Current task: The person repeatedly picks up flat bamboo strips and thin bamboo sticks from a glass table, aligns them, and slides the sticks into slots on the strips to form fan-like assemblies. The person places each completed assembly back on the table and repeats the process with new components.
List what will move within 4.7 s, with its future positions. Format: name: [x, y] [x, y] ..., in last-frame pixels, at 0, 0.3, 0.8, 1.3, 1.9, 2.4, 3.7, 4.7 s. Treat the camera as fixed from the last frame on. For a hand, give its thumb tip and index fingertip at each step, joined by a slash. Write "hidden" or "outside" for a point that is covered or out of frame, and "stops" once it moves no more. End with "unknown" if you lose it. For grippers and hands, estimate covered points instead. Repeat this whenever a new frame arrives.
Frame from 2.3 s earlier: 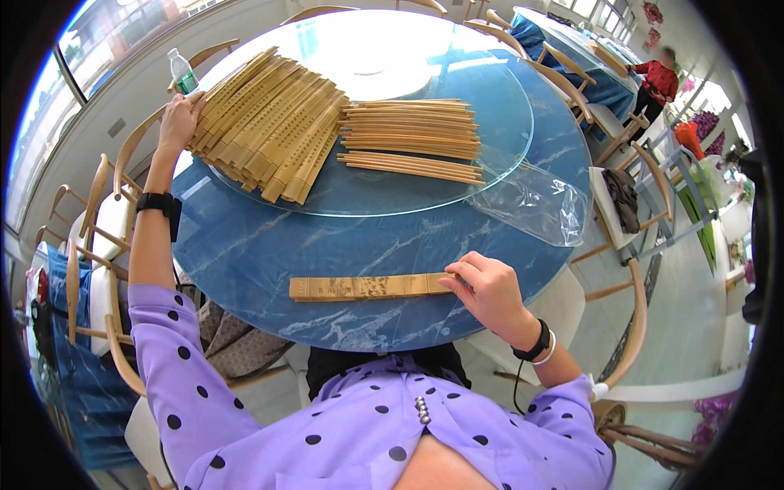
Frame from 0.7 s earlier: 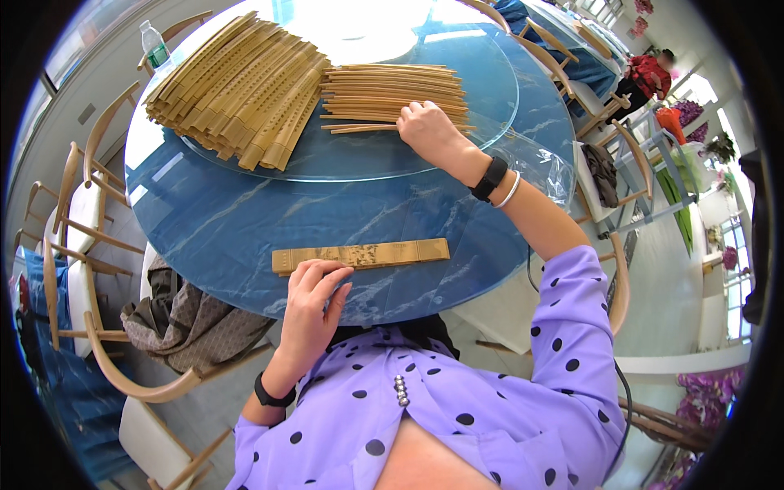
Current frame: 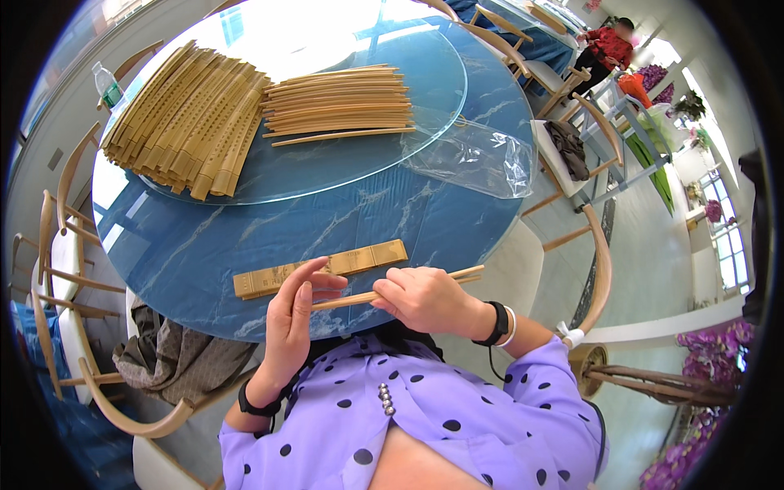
pair of wooden chopsticks: [394, 292] [394, 301] [451, 259] [422, 251] [396, 262] [399, 262] [391, 253] [446, 262]
gold printed paper chopstick sleeve: [322, 267] [322, 267] [322, 267] [323, 267] [312, 270] [309, 276] [304, 287] [299, 285]
left hand: [307, 283]/[328, 261] [306, 282]/[328, 270] [332, 289]/[317, 258] [329, 281]/[322, 255] [354, 285]/[355, 254] [354, 277]/[350, 261] [373, 293]/[373, 261] [367, 285]/[360, 257]
right hand: [374, 305]/[385, 294] [367, 319]/[367, 297] [426, 260]/[434, 250] [399, 266]/[401, 244] [391, 286]/[395, 275] [393, 277]/[394, 274] [381, 279]/[379, 276] [429, 275]/[440, 256]

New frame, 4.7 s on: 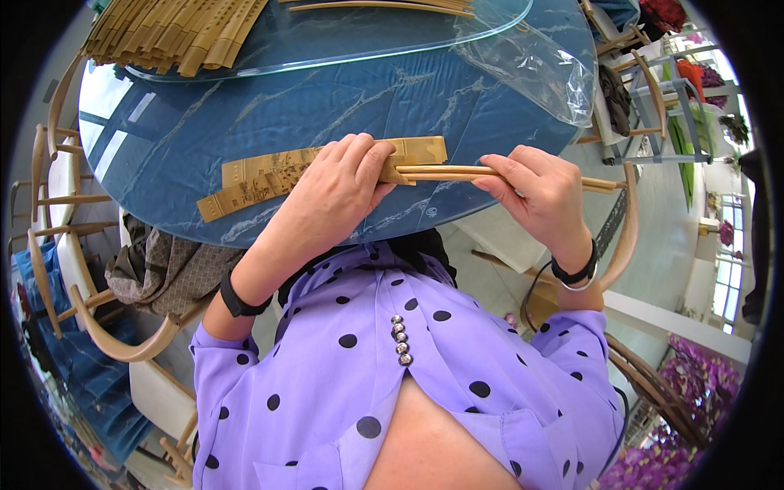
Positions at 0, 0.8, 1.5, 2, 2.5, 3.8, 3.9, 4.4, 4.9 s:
pair of wooden chopsticks: [512, 175] [455, 189] [435, 191] [425, 195] [423, 197] [387, 187] [398, 189] [397, 180] [389, 188]
gold printed paper chopstick sleeve: [304, 178] [260, 157] [251, 148] [255, 138] [255, 135] [217, 155] [223, 150] [220, 135] [215, 145]
left hand: [392, 185]/[388, 148] [311, 176]/[341, 200] [310, 163]/[337, 173] [316, 155]/[338, 159] [321, 158]/[341, 151] [254, 158]/[281, 145] [272, 157]/[303, 148] [276, 154]/[314, 163] [260, 152]/[307, 159]
right hand: [475, 186]/[492, 165] [421, 193]/[437, 177] [406, 195]/[418, 167] [400, 195]/[402, 167] [398, 197]/[398, 178] [473, 217]/[473, 203] [484, 219]/[480, 207] [474, 221]/[478, 213] [457, 222]/[463, 216]

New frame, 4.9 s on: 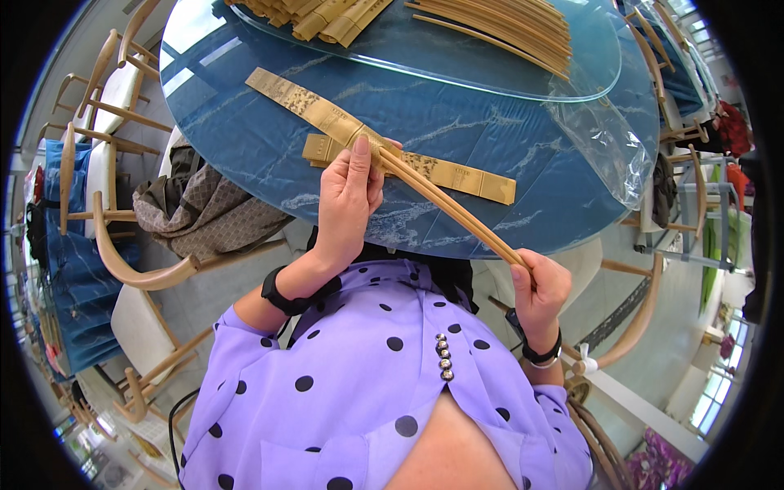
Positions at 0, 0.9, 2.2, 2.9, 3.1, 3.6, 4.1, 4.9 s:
pair of wooden chopsticks: [458, 211] [484, 223] [444, 188] [436, 183] [436, 181] [431, 179] [427, 177] [427, 174]
gold printed paper chopstick sleeve: [320, 111] [367, 137] [325, 125] [330, 121] [320, 115] [332, 121] [337, 119] [345, 120]
left hand: [359, 135]/[399, 158] [412, 157]/[437, 179] [369, 142]/[408, 149] [382, 145]/[420, 153] [377, 144]/[416, 154] [359, 131]/[383, 120] [381, 146]/[398, 140] [383, 143]/[405, 136]
right hand: [509, 260]/[515, 256] [389, 251]/[405, 264] [515, 231]/[516, 234] [508, 235]/[507, 236] [509, 231]/[508, 232] [508, 236]/[508, 237] stops

